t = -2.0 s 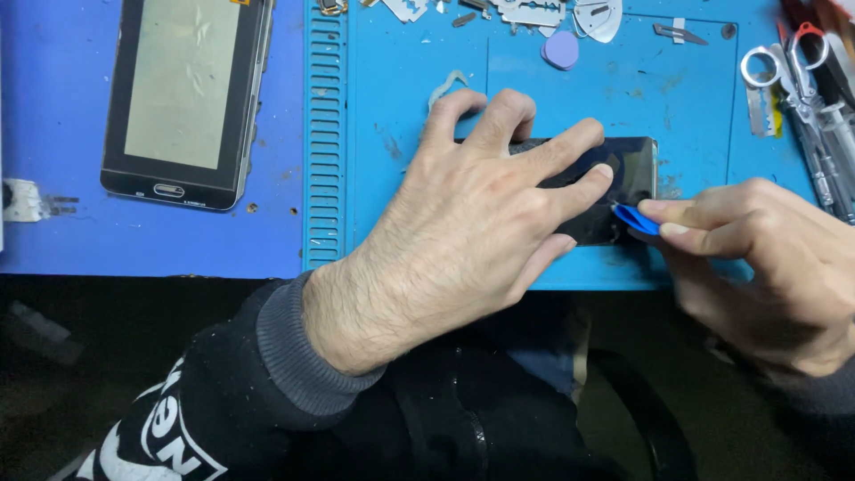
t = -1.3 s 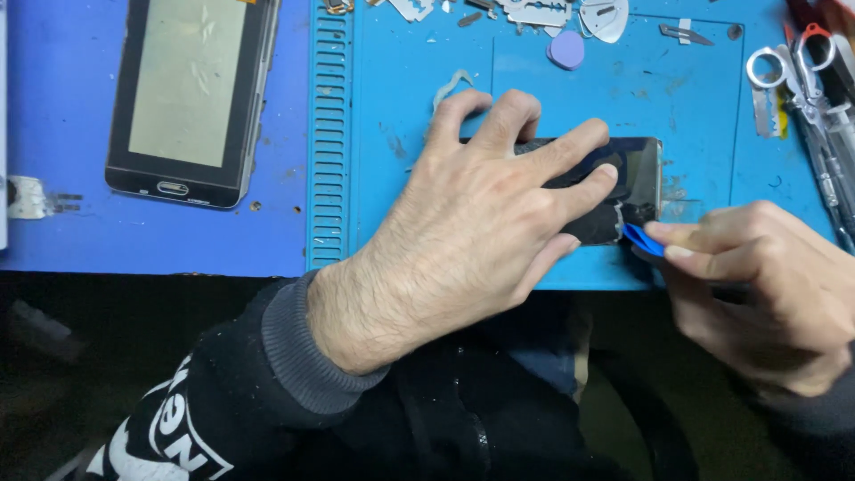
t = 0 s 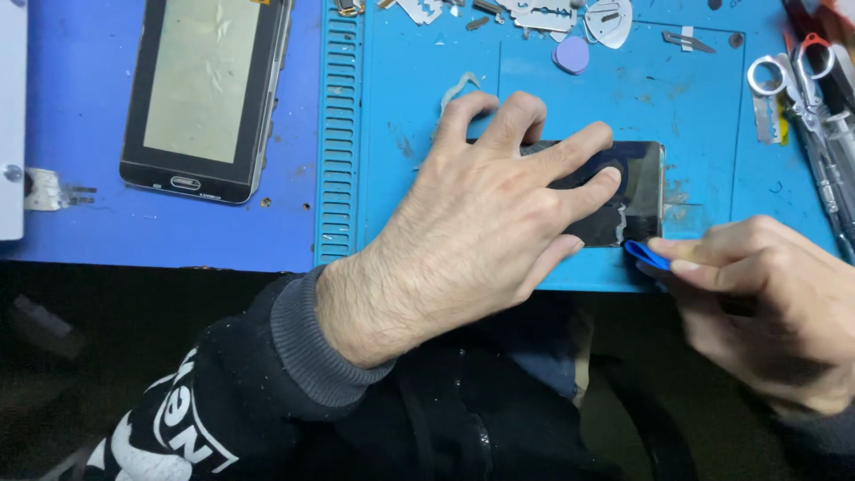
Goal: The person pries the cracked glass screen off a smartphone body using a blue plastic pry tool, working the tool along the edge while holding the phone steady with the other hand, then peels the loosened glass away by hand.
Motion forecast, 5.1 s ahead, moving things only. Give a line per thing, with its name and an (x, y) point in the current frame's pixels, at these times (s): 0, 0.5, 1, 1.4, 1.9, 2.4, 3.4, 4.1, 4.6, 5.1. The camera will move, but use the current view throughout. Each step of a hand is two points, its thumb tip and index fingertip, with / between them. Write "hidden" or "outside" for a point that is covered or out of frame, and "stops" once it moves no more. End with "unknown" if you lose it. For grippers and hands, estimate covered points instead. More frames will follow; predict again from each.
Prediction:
blue plastic pry tool: (648, 255) (640, 251) (622, 243) (641, 257) (634, 259) (613, 255) (647, 248) (640, 234) (632, 224) (649, 232)
right hand: (671, 265)/(698, 284) (674, 286)/(688, 281) (655, 263)/(681, 278) (667, 274)/(691, 291) (665, 283)/(680, 287) (643, 275)/(661, 284) (673, 277)/(691, 274) (671, 266)/(694, 263) (662, 255)/(687, 256) (673, 259)/(694, 246)

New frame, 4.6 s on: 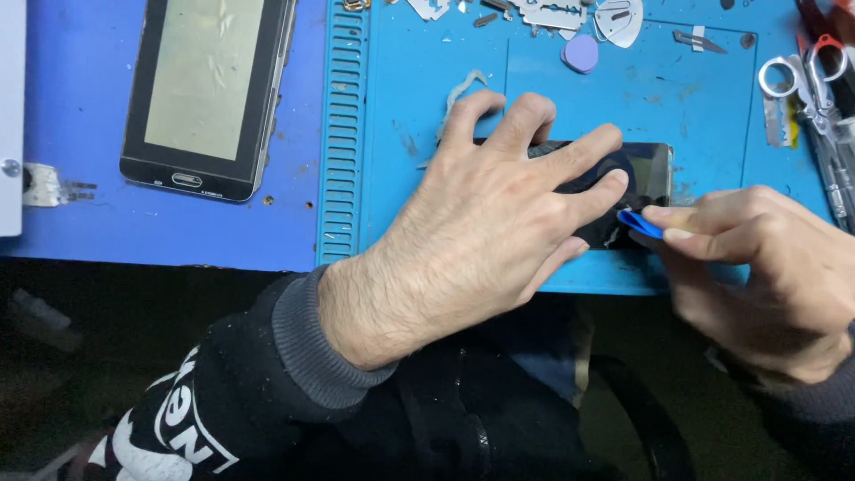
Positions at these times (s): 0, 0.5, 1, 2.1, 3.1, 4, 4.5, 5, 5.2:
blue plastic pry tool: (640, 224) (657, 232) (656, 222) (654, 239) (632, 237) (633, 251) (613, 252) (608, 251) (625, 260)
right hand: (670, 256)/(695, 256) (681, 261)/(702, 247) (676, 248)/(704, 247) (680, 274)/(701, 265) (657, 262)/(687, 272) (659, 271)/(691, 284) (650, 260)/(677, 278) (639, 258)/(669, 282) (649, 270)/(678, 286)

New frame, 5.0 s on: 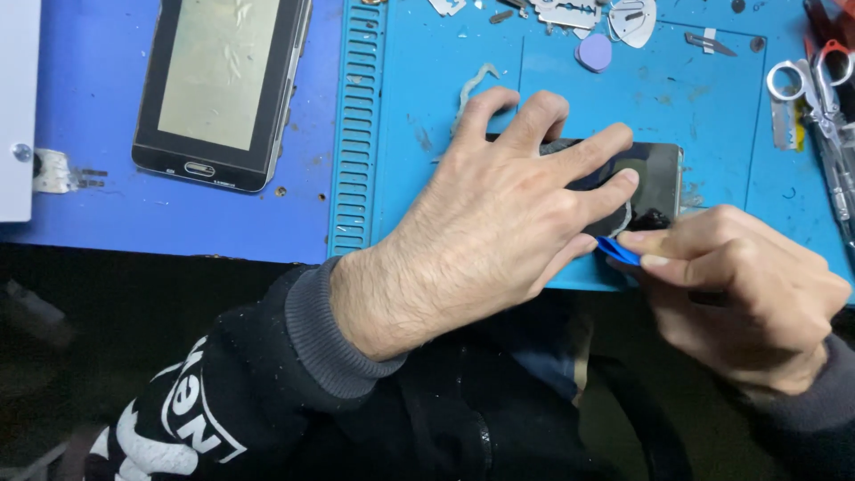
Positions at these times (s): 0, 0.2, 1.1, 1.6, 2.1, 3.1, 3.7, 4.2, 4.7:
blue plastic pry tool: (619, 251) (635, 260) (634, 242) (654, 241) (653, 247) (662, 240) (660, 237) (665, 225) (641, 222)
right hand: (650, 259)/(680, 283) (659, 271)/(689, 288) (663, 258)/(695, 278) (675, 266)/(706, 269) (672, 261)/(699, 272) (683, 254)/(719, 270) (681, 269)/(711, 264) (686, 245)/(728, 250) (671, 236)/(707, 253)

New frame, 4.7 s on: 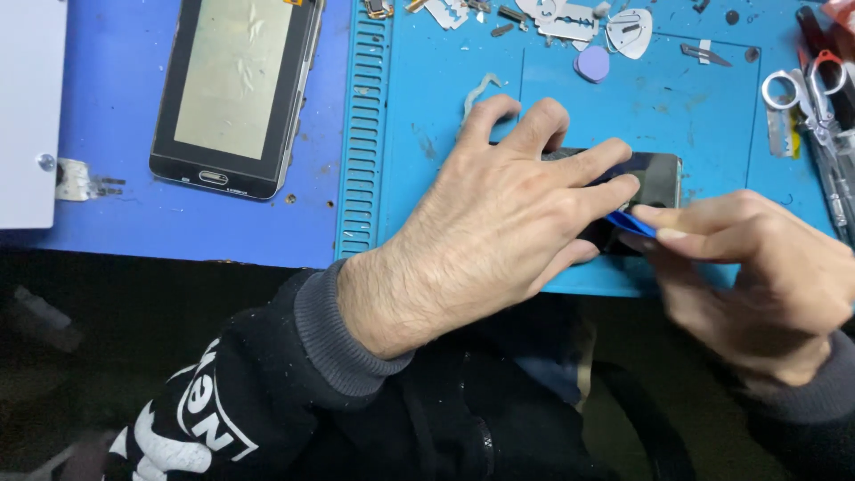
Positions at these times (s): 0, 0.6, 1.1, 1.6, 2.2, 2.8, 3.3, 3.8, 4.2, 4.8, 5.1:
blue plastic pry tool: (632, 224) (679, 232) (671, 235) (629, 248) (619, 249) (614, 246) (611, 247) (634, 244) (639, 241) (596, 256) (612, 256)
left hand: (585, 244)/(615, 175) (577, 224)/(623, 136) (572, 235)/(592, 162) (573, 233)/(593, 164) (562, 238)/(586, 174) (558, 233)/(580, 171) (560, 232)/(576, 174) stops
right hand: (661, 237)/(695, 252) (684, 248)/(710, 216) (700, 246)/(682, 230) (655, 279)/(641, 262) (646, 296)/(630, 261) (638, 280)/(630, 258) (638, 277)/(627, 254) (649, 289)/(639, 255) (646, 290)/(640, 258) (618, 282)/(608, 266) (626, 290)/(614, 269)

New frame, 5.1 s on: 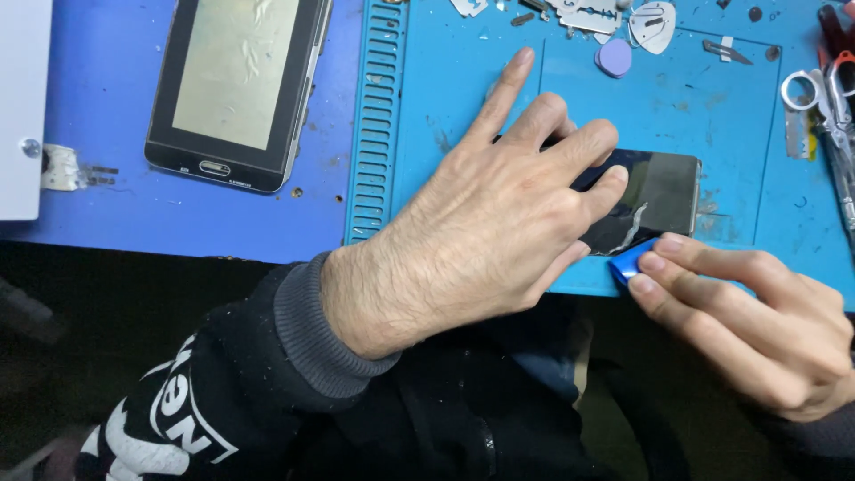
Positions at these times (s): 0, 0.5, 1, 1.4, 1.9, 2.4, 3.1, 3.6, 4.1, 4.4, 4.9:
blue plastic pry tool: (631, 262) (621, 258) (624, 254) (657, 252) (675, 249) (689, 248) (695, 241) (645, 240) (668, 240) (662, 245) (642, 243)
right hand: (644, 299)/(632, 276) (642, 287)/(633, 272) (643, 285)/(633, 267) (678, 304)/(665, 271) (688, 287)/(691, 270) (697, 292)/(705, 279) (728, 268)/(730, 275) (675, 267)/(678, 263) (700, 270)/(707, 213) (694, 275)/(678, 234) (669, 259)/(661, 257)

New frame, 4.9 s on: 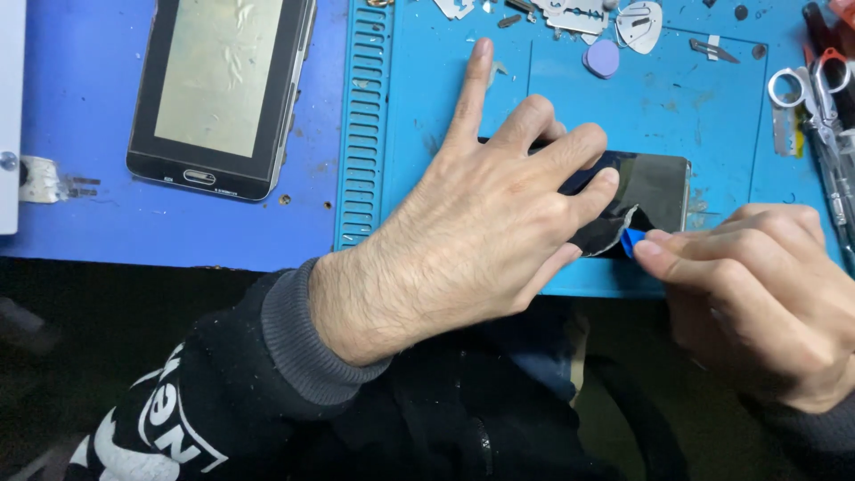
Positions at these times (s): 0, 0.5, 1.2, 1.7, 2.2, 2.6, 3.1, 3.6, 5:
blue plastic pry tool: (633, 242) (653, 257) (633, 250) (623, 239) (653, 246) (628, 230) (646, 248) (635, 249) (616, 258)
right hand: (660, 257)/(653, 256) (688, 301)/(659, 238) (667, 293)/(648, 258) (668, 270)/(645, 243) (677, 291)/(659, 249) (670, 252)/(649, 240) (671, 284)/(655, 254) (671, 276)/(657, 255) (645, 267)/(634, 258)

